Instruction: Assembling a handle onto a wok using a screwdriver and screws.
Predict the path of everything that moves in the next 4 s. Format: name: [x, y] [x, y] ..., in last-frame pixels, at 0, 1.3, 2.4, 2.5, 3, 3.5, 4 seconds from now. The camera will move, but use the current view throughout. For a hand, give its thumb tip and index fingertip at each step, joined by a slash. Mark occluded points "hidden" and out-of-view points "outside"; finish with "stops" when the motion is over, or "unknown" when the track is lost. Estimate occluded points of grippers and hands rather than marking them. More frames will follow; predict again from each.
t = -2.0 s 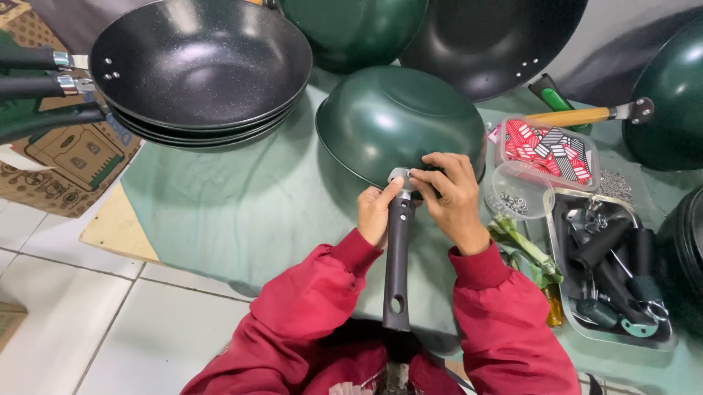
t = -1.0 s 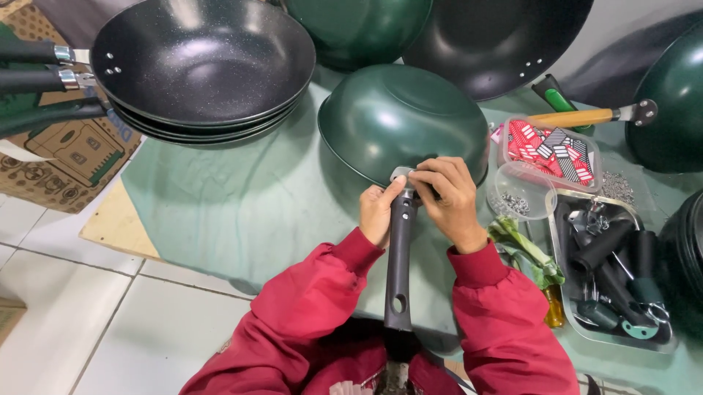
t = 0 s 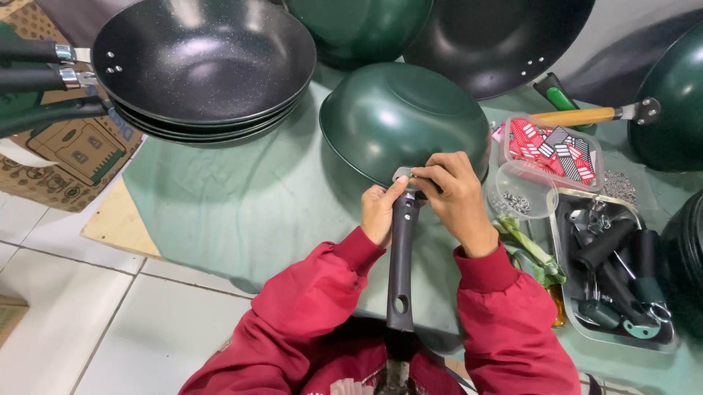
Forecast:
right hand: [415, 172]/[417, 171] [445, 172]/[418, 171] [449, 174]/[420, 171] [445, 174]/[414, 165] [416, 173]/[412, 167] stops

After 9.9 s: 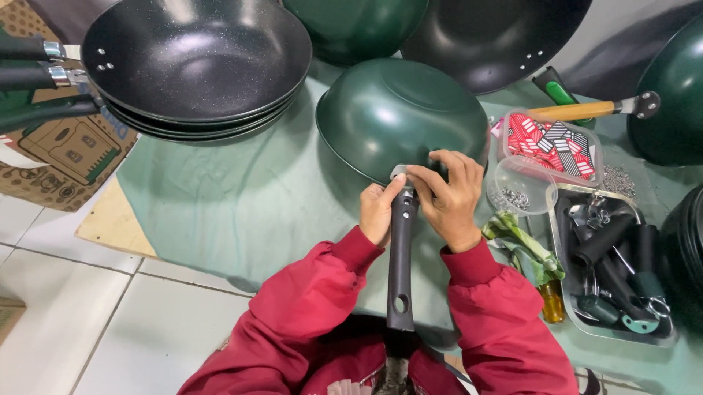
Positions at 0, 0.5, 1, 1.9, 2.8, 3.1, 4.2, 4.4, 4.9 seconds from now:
left hand: [404, 177]/[395, 195] [405, 177]/[398, 194] [405, 176]/[397, 194] [403, 177]/[395, 193] [403, 176]/[397, 193] [401, 178]/[395, 194] [398, 180]/[399, 178] stops
right hand: [412, 170]/[411, 168] [413, 171]/[412, 168] [413, 169]/[412, 168] [412, 171]/[410, 166] [414, 170]/[411, 169] [412, 170]/[411, 169] [511, 184]/[518, 179] [500, 191]/[511, 187] [512, 180]/[513, 177]

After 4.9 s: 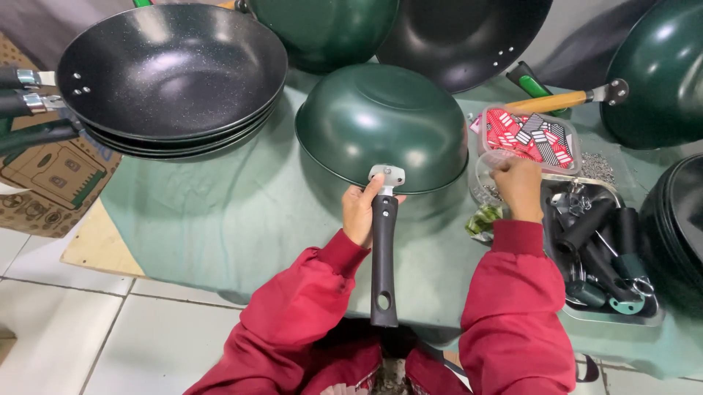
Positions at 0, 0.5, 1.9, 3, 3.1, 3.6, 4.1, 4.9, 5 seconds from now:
small silver screw: hidden [425, 222] hidden [402, 176] stops
left hand: [381, 179]/[383, 180] [374, 177]/[376, 179] [381, 168]/[384, 174] [386, 174]/[390, 182] [387, 173]/[391, 181] [401, 188]/[398, 180] [398, 188]/[392, 184] [394, 185]/[390, 190] [393, 183]/[388, 188]
right hand: [494, 173]/[495, 170] [429, 225]/[422, 219] [399, 181]/[401, 174] [395, 173]/[394, 159] [395, 176]/[392, 161] [400, 182]/[397, 180] [399, 184]/[394, 171] [408, 192]/[404, 178] [407, 193]/[405, 179]

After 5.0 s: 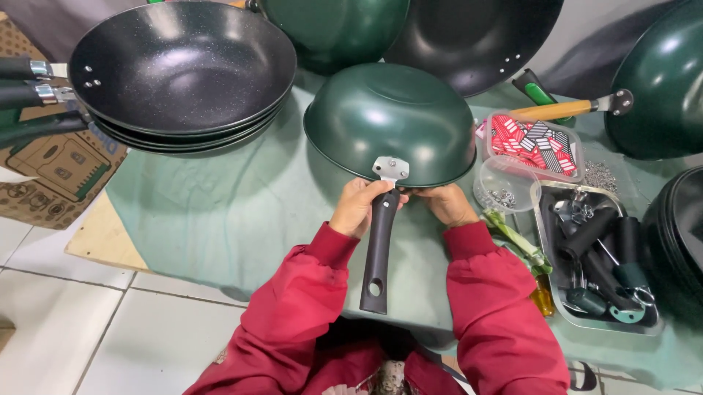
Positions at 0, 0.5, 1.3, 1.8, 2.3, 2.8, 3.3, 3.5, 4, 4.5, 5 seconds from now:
small silver nut: hidden hidden hidden [455, 153] [401, 172] [399, 173] [399, 174] stops
right hand: [410, 193]/[408, 179] [457, 212]/[441, 214] [486, 191]/[490, 186] [458, 152]/[459, 151] [402, 174]/[404, 167] [403, 177]/[399, 170] [399, 175]/[403, 163] [399, 175]/[402, 171] [401, 176]/[406, 173] stops

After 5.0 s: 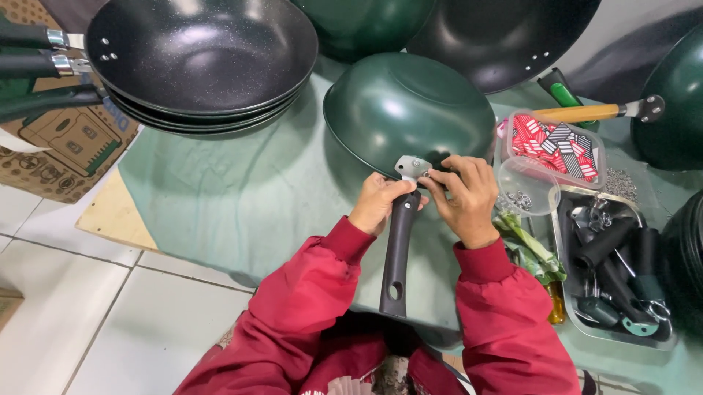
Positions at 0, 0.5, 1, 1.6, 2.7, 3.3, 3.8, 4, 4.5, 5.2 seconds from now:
right hand: [425, 173]/[433, 172] [427, 172]/[422, 170] [424, 174]/[430, 172] [421, 176]/[424, 173] [423, 173]/[429, 169] [421, 172]/[430, 168] [422, 174]/[429, 171] [426, 173]/[431, 171] [454, 178]/[429, 169] [459, 182]/[427, 168]

